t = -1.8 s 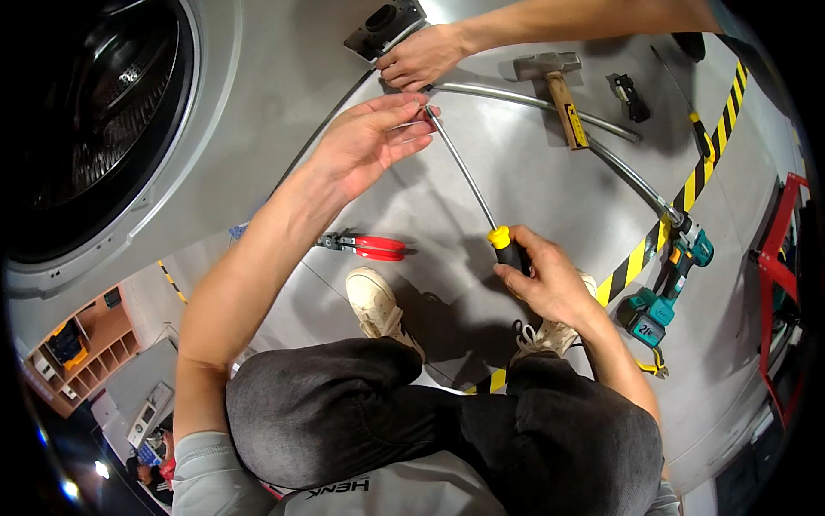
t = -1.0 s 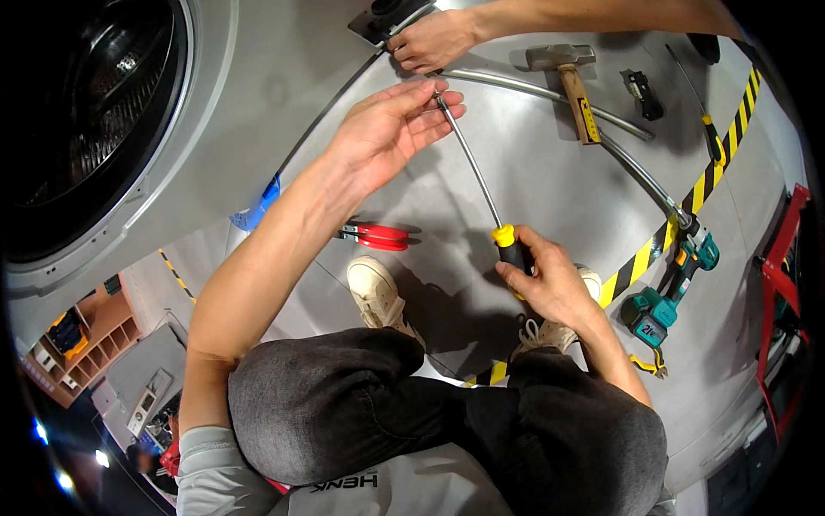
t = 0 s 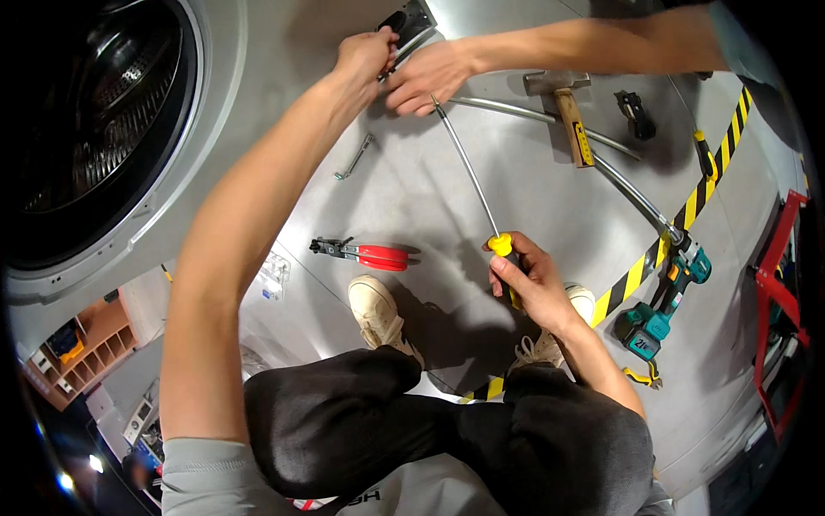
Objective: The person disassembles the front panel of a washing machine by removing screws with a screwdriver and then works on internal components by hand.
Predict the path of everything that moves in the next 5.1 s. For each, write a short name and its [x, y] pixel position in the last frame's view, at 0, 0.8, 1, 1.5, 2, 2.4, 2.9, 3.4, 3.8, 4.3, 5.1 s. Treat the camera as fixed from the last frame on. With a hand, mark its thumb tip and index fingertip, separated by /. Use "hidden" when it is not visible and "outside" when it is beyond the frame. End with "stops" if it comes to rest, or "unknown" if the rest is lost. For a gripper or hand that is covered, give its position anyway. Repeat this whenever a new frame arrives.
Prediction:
long screwdriver with yellow and black handle: [486, 206] [502, 206] [504, 204] [502, 207] [501, 208] [482, 191] [442, 121] [433, 106] [430, 114] stops
short black rubber drain hose: hidden [417, 106] [417, 106] [415, 105] [416, 102] [390, 98] [387, 100] stops
small silver screw: [434, 99] [463, 102] [468, 103] [462, 102] [459, 104] [424, 98] [391, 58] hidden hidden hidden hidden
left hand: [386, 33]/[396, 43] [385, 45]/[384, 38] [392, 41]/[394, 38] [386, 46]/[389, 53] [394, 66]/[408, 78] [386, 73]/[397, 91] [386, 75]/[396, 92] [386, 78]/[396, 93] [385, 79]/[396, 92] [382, 77]/[390, 85] [381, 77]/[390, 85]
right hand: [491, 259]/[486, 252] [504, 259]/[500, 249] [506, 259]/[501, 251] [504, 262]/[500, 250] [503, 263]/[499, 251] [488, 231]/[491, 230] [448, 144]/[456, 155] [435, 123]/[441, 132] [434, 133]/[440, 142] [432, 133]/[438, 142] [429, 126]/[435, 134]

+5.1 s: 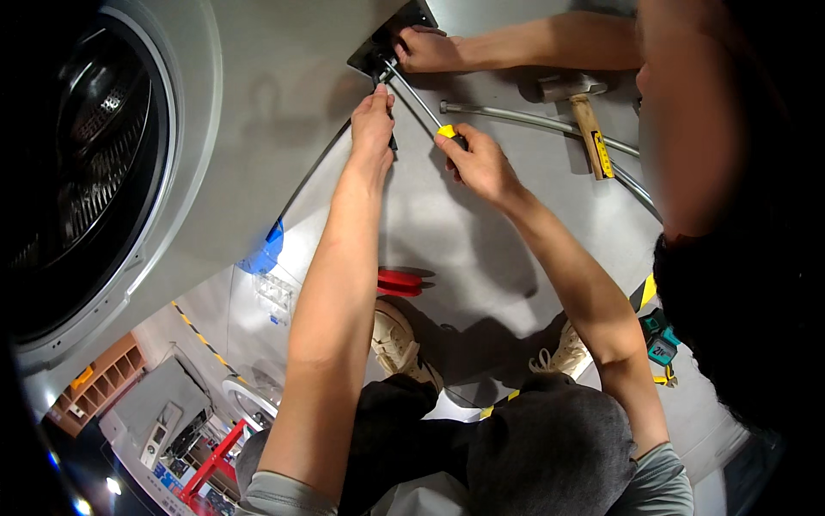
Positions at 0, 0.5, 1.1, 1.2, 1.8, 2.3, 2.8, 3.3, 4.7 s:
right hand: [439, 139]/[445, 146] [438, 132]/[443, 140] [438, 142]/[443, 151] [439, 142]/[443, 151] [440, 141]/[445, 149] [438, 134]/[443, 145] [438, 133]/[443, 142] [437, 130]/[443, 138] [461, 141]/[460, 150]

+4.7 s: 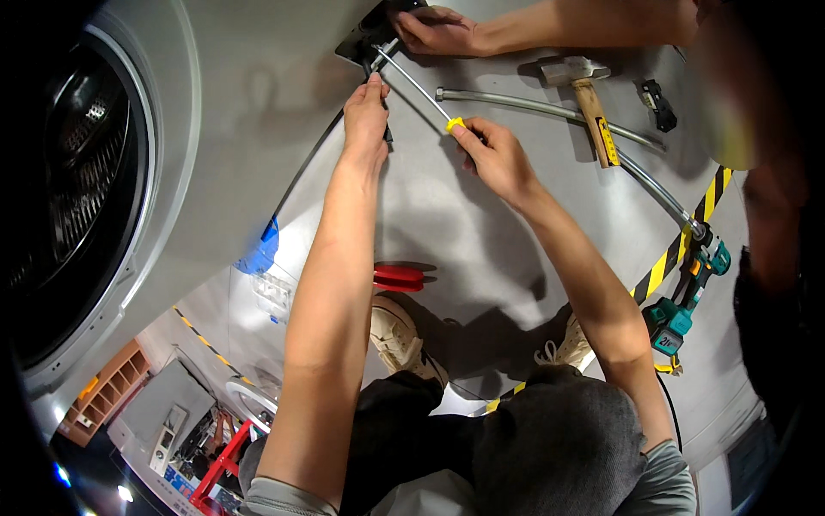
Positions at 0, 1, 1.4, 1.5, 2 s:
long screwdriver with yellow and black handle: [438, 107] [455, 197] [462, 209] [463, 212] [468, 214]
short black rubber drain hose: [382, 106] [396, 86] stops
left hand: [373, 75]/[387, 86] [361, 111]/[396, 133] [366, 123]/[393, 139] [364, 121]/[394, 138] [343, 119]/[371, 133]
right hand: [456, 129]/[456, 139] [482, 231]/[482, 216] [488, 246]/[490, 227] [491, 250]/[493, 231] [498, 254]/[497, 236]

